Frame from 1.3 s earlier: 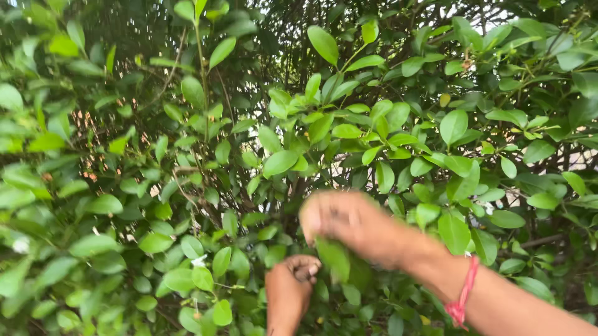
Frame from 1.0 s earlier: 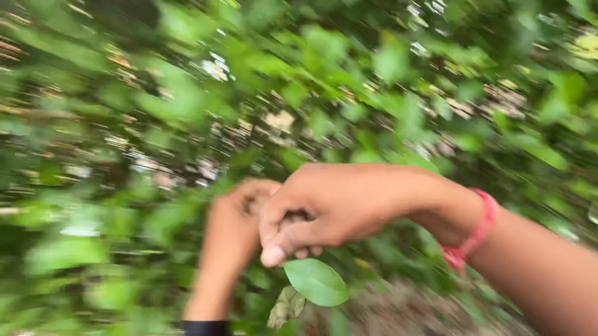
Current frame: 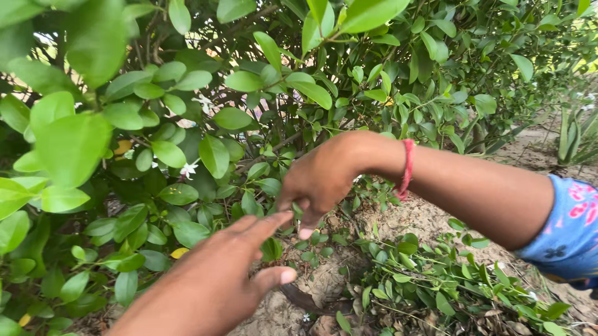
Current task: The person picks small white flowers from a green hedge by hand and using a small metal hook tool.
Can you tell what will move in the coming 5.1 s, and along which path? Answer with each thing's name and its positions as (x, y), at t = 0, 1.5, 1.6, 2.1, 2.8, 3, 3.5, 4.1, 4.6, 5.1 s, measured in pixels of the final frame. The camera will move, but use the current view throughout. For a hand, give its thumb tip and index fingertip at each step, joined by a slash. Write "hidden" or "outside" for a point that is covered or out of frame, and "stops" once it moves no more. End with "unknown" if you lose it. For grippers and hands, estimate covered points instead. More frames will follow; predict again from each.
small metal hook tool with blue handle: hidden hidden hidden hidden hidden hidden (374, 273) (363, 251) (275, 216) outside
left hand: (290, 275)/(282, 215) (320, 289)/(318, 271) (326, 284)/(323, 266) (315, 303)/(314, 282) (356, 257)/(355, 241) (357, 261)/(355, 247) (331, 286)/(332, 268) (307, 312)/(312, 290) (284, 249)/(283, 240) unknown
right hand: (308, 242)/(301, 224) (358, 262)/(354, 259) (358, 258)/(344, 251) (366, 263)/(343, 255) (379, 260)/(372, 251) (382, 264)/(374, 263) (385, 267)/(382, 259) (371, 238)/(369, 233) (287, 206)/(291, 201) outside

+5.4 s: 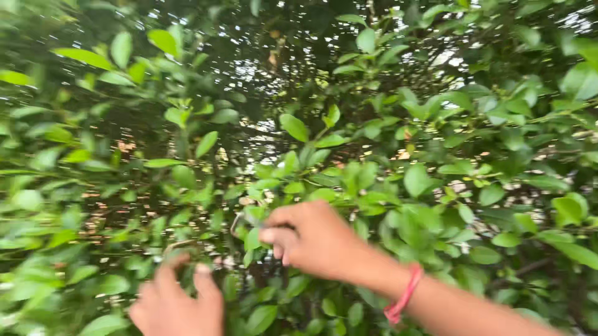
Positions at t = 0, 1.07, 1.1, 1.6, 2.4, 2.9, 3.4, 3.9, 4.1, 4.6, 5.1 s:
small metal hook tool with blue handle: (247, 217) (206, 300) (205, 298) hidden hidden hidden (289, 173) (259, 253) (283, 260) (284, 254) (232, 270)
left hand: (206, 272)/(181, 260) (195, 312)/(184, 308) (197, 310)/(186, 306) (215, 276)/(210, 275) (319, 228)/(315, 211) (324, 236)/(270, 200) (257, 260)/(252, 247) (242, 267)/(243, 249) (243, 266)/(242, 253) (243, 264)/(246, 250) (252, 254)/(252, 245)
right hand: (266, 237)/(267, 243) (211, 299)/(214, 296) (212, 296)/(211, 292) (266, 198)/(263, 201) (334, 212)/(345, 220) (346, 164)/(342, 182) (297, 204)/(300, 220) (279, 266)/(293, 277) (299, 267)/(308, 277) (313, 256)/(309, 255) (324, 282)/(323, 284)

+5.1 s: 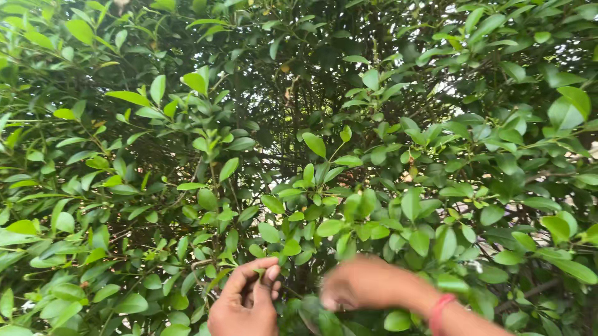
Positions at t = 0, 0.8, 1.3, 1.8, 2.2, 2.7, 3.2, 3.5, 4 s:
small metal hook tool with blue handle: (255, 286) (144, 323) (101, 327) outside outside outside outside outside outside
left hand: (273, 271)/(273, 263) outside outside outside outside outside outside outside outside
right hand: (340, 299)/(339, 301) (163, 331)/(167, 332) outside outside outside outside outside outside outside

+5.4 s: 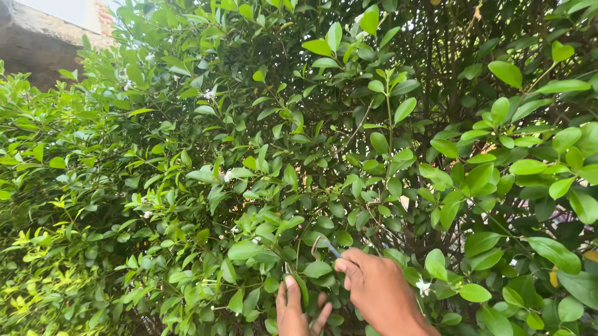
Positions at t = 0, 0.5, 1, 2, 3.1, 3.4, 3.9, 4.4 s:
small metal hook tool with blue handle: (330, 247) (334, 212) (372, 219) (441, 230) (444, 180) (442, 255) (449, 273) (452, 212)
left hand: (286, 278)/(290, 281) (414, 281)/(415, 276) (418, 255)/(430, 247) (393, 240)/(415, 228) (381, 234)/(400, 225) (380, 239)/(397, 225) (381, 241)/(402, 219) (363, 274)/(373, 284)
right hand: (343, 264)/(344, 265) (357, 232)/(350, 229) (463, 235)/(455, 237) (483, 260)/(478, 265) (474, 208)/(473, 211) (472, 254)/(474, 253) (476, 266)/(482, 265) (480, 224)/(481, 222)

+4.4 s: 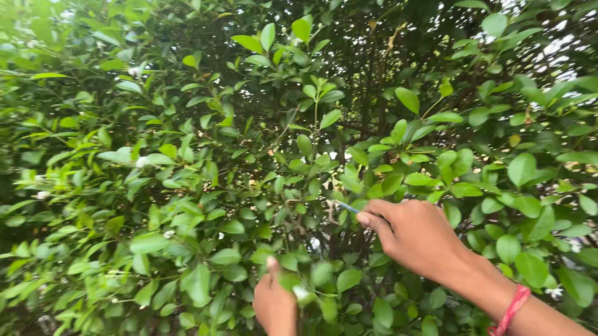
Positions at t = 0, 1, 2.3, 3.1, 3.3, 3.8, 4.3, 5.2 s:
small metal hook tool with blue handle: (345, 206) (381, 299) hidden hidden (357, 219) (394, 230) (395, 210) (391, 263)
left hand: (274, 263)/(285, 273) (313, 284)/(326, 274) (314, 282)/(319, 270) (306, 287)/(309, 276) (308, 285)/(311, 273) (365, 286)/(368, 278) (398, 316)/(386, 288) (371, 291)/(369, 287)
right hand: (363, 217)/(366, 216) (394, 294)/(401, 292) (378, 260)/(379, 267) (385, 281)/(369, 276) (375, 247)/(361, 235) (412, 239)/(405, 235) (414, 226)/(405, 228) (420, 273)/(409, 267)

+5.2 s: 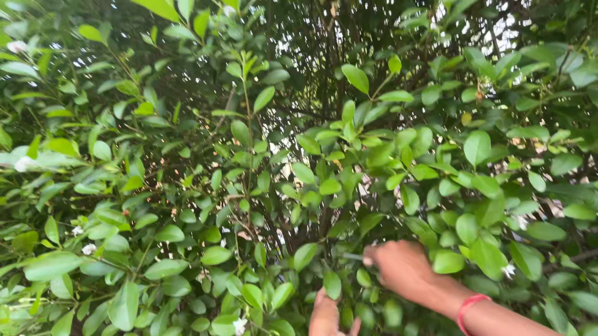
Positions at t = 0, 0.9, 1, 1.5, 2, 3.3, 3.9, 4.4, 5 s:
small metal hook tool with blue handle: (352, 257) (325, 259) (336, 271) (340, 287) (340, 288) (337, 226) (330, 228) (338, 288) (342, 282)
left hand: (335, 286)/(334, 281) (334, 275)/(334, 270) (333, 275)/(333, 271) (325, 284)/(324, 272) (324, 286)/(325, 273) (325, 288)/(324, 276) (328, 290)/(321, 270) (330, 285)/(329, 272) (325, 283)/(325, 273)
right hand: (382, 264)/(371, 259) (355, 266)/(346, 261) (362, 281)/(352, 274) (371, 291)/(365, 288) (360, 296)/(359, 296) (357, 239)/(361, 246) (350, 232)/(360, 250) (359, 295)/(361, 292) (363, 286)/(368, 284)

